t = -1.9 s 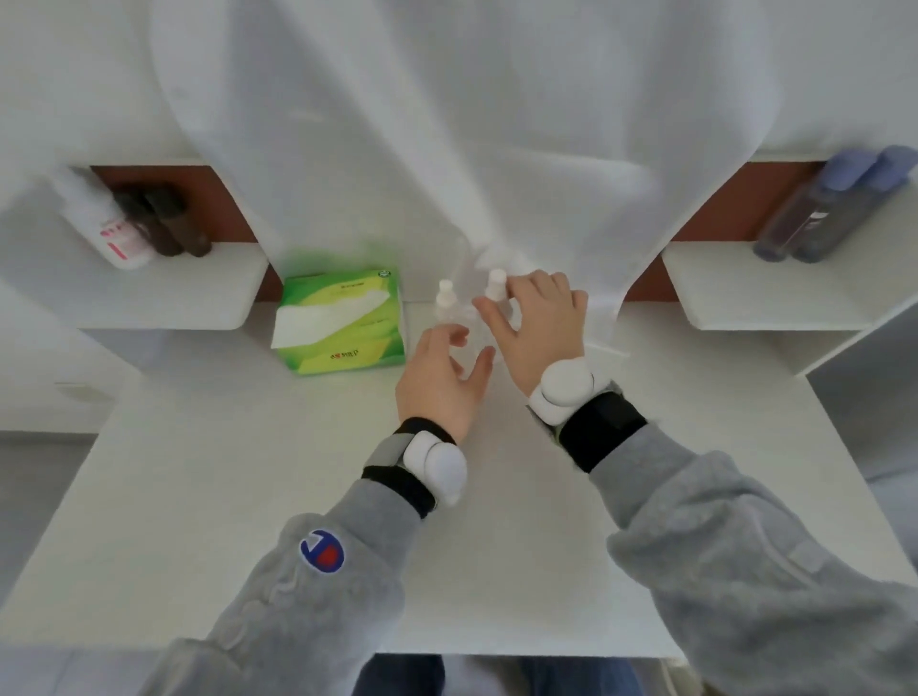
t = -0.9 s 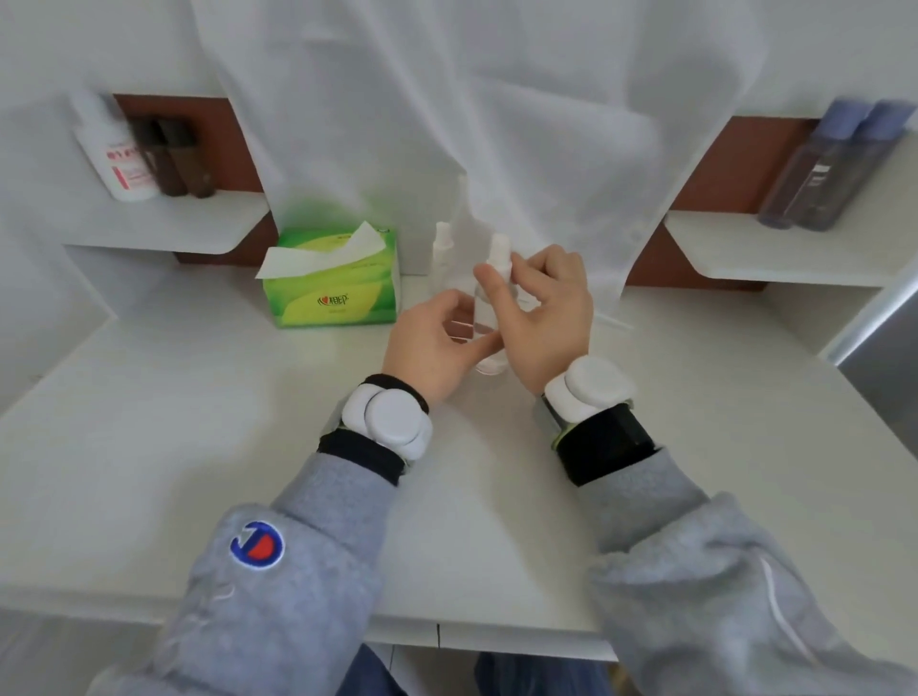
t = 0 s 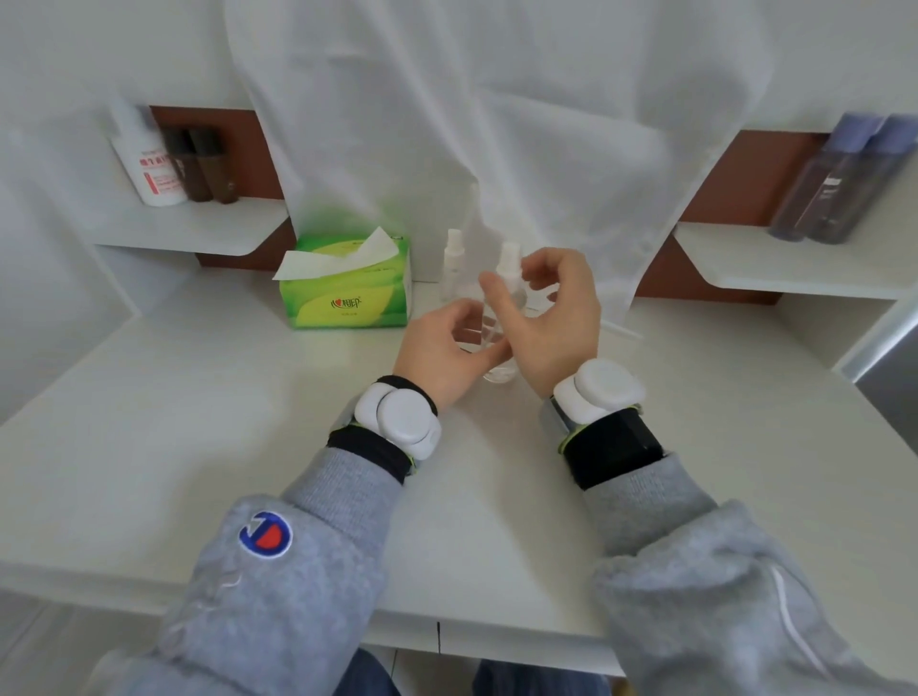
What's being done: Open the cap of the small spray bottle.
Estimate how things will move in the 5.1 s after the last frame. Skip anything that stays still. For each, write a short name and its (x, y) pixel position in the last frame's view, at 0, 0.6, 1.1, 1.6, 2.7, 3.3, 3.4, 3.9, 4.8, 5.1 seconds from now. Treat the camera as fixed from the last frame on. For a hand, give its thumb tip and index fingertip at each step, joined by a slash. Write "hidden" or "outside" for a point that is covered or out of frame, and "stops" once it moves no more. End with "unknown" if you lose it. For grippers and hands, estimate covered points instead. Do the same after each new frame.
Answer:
large white spray cap with tube: (509, 263) (509, 261) (508, 260) (512, 258) (633, 192) (643, 206) (647, 212) (663, 248) hidden hidden
left hand: (514, 341)/(497, 322) (514, 343)/(500, 327) (518, 344)/(502, 323) (517, 343)/(502, 326) (522, 335)/(495, 321) (521, 336)/(495, 321) (522, 337)/(494, 322) (484, 288)/(481, 302) (460, 305)/(437, 284) (465, 298)/(443, 281)
right hand: (490, 274)/(521, 265) (506, 271)/(506, 269) (494, 271)/(513, 256) (500, 271)/(508, 256) (610, 209)/(634, 185) (628, 211)/(631, 211) (630, 216)/(628, 219) (635, 239)/(643, 248) (528, 348)/(541, 330) (519, 342)/(535, 333)

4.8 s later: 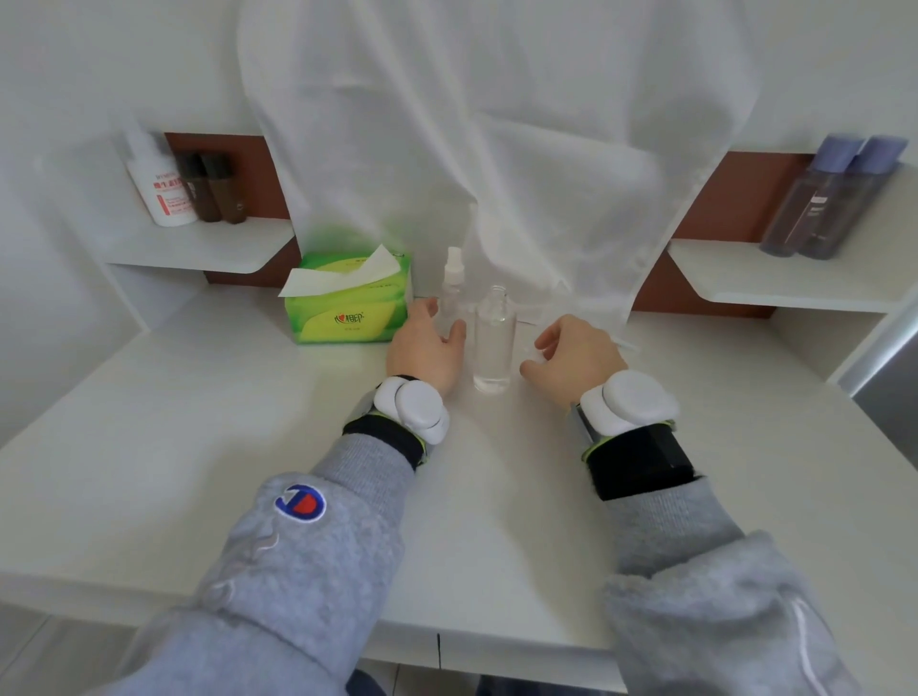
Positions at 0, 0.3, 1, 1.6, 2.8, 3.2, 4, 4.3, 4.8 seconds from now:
small clear spray bottle: (452, 303) (453, 301) (415, 339) (424, 387) (425, 395) (426, 392) (425, 390) (423, 393) (427, 386)
small white spray cap with tube: (455, 263) (455, 265) (412, 296) (425, 342) (426, 349) (426, 347) (425, 344) (422, 346) (453, 298)
left hand: (461, 320)/(438, 300) (465, 313)/(444, 296) (437, 354)/(413, 352) (445, 408)/(431, 378) (444, 410)/(436, 397) (446, 408)/(436, 398) (445, 412)/(440, 407) (441, 411)/(443, 395) (440, 407)/(452, 398)
right hand: (527, 362)/(540, 344) (518, 356)/(534, 347) (515, 277)/(514, 323) (405, 355)/(422, 340) (413, 366)/(420, 297) (415, 361)/(427, 289) (427, 346)/(410, 289) (410, 362)/(430, 276) (454, 312)/(454, 260)

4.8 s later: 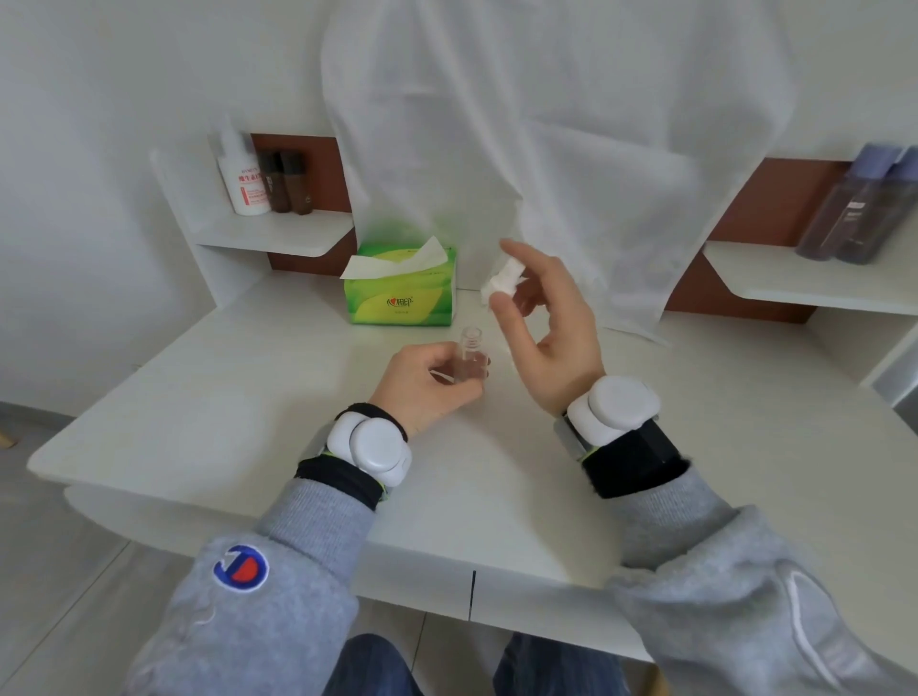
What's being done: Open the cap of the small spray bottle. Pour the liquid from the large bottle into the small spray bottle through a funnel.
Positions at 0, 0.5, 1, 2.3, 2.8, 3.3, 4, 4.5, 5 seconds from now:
large clear bottle: (537, 304) (537, 304) (537, 304) (537, 304) (537, 304) (537, 304) (537, 304) (535, 319) (534, 328)
small white spray cap with tube: (502, 278) (670, 247) (593, 333) (598, 351) (598, 351) (598, 351) (598, 351) hidden hidden
clear plastic funnel: hidden hidden hidden (621, 321) (623, 319) (562, 248) (498, 272) (478, 293) (473, 292)
left hand: (482, 380)/(493, 372) (485, 385)/(496, 366) (487, 382)/(494, 364) (481, 364)/(469, 350) (483, 365)/(468, 354) (494, 372)/(483, 354) (489, 338)/(494, 330) (479, 341)/(476, 335) (474, 337)/(475, 334)
right hand: (502, 290)/(505, 244) (654, 236)/(676, 238) (582, 323)/(600, 315) (623, 343)/(644, 316) (635, 323)/(626, 323) (578, 252)/(552, 263) (483, 324)/(481, 339) (506, 305)/(502, 269) (519, 326)/(552, 275)

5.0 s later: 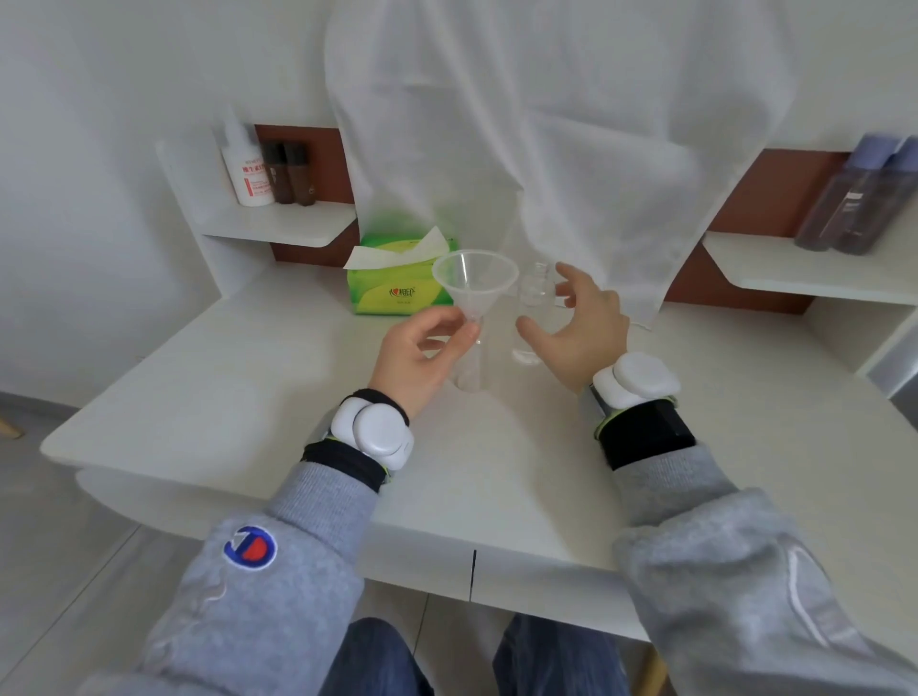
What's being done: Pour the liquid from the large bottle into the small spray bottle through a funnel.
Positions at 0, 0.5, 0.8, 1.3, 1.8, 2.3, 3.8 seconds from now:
large clear bottle: (534, 314) (556, 267) (560, 254) stops
right hand: (520, 315)/(553, 265) (539, 281)/(569, 245) (552, 272)/(573, 225) (562, 275)/(558, 225) (569, 274)/(559, 220) (569, 275)/(559, 221) (575, 279)/(559, 222)

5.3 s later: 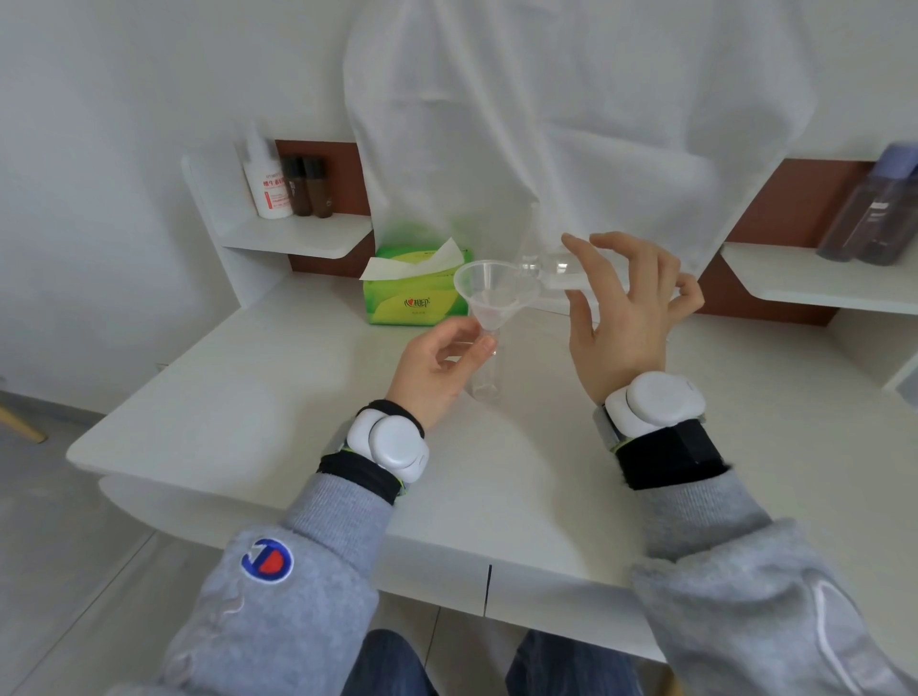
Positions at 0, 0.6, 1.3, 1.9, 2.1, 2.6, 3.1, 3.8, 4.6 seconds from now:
right hand: (594, 292)/(575, 233) (586, 287)/(578, 231) (581, 283)/(579, 233) (577, 285)/(580, 232) (577, 284)/(581, 231) (577, 283)/(581, 228) (574, 281)/(580, 228) (582, 283)/(574, 229) (589, 285)/(571, 228)

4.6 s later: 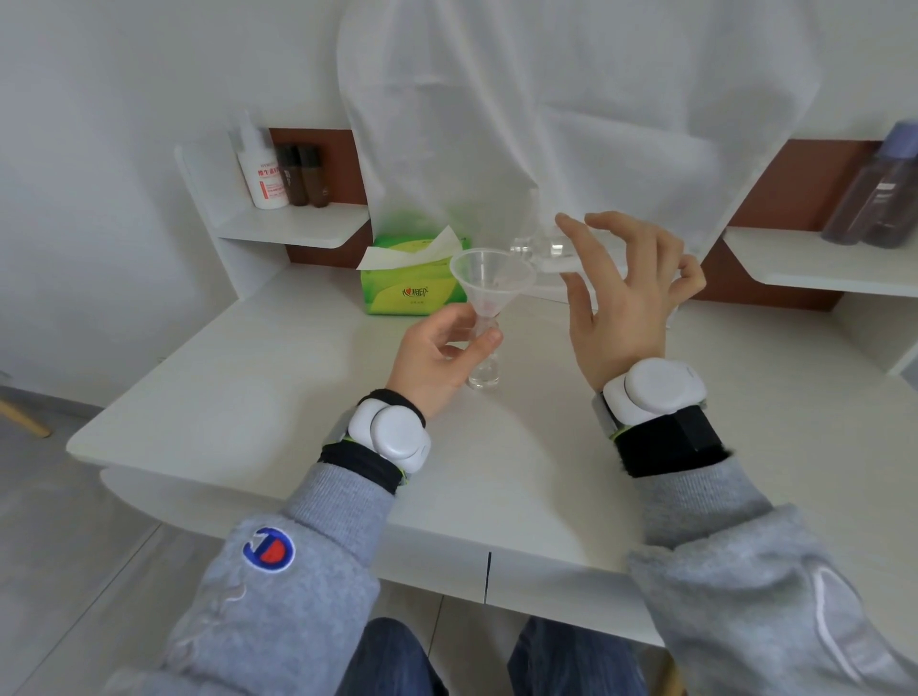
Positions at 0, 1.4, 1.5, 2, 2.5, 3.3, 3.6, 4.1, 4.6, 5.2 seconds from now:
large clear bottle: (565, 251) (566, 252) (566, 252) (566, 253) (560, 253) (567, 256) (568, 256) (569, 256) (568, 272) (551, 298)
clear plastic funnel: (492, 280) (492, 280) (492, 281) (492, 279) (485, 280) (489, 277) (488, 267) (484, 256) (465, 251) (447, 246)
left hand: (503, 332)/(496, 317) (502, 331)/(495, 322) (502, 332)/(494, 322) (503, 332)/(495, 322) (503, 334)/(495, 322) (492, 317)/(495, 309) (492, 302)/(498, 298) (489, 293)/(500, 288) (475, 288)/(486, 287) (465, 280)/(478, 281)
right hand: (588, 270)/(569, 213) (589, 270)/(571, 213) (589, 269)/(571, 212) (589, 269)/(571, 212) (568, 271)/(571, 216) (553, 274)/(581, 228) (553, 274)/(581, 228) (553, 273)/(580, 229) (553, 279)/(581, 247) (539, 301)/(563, 272)

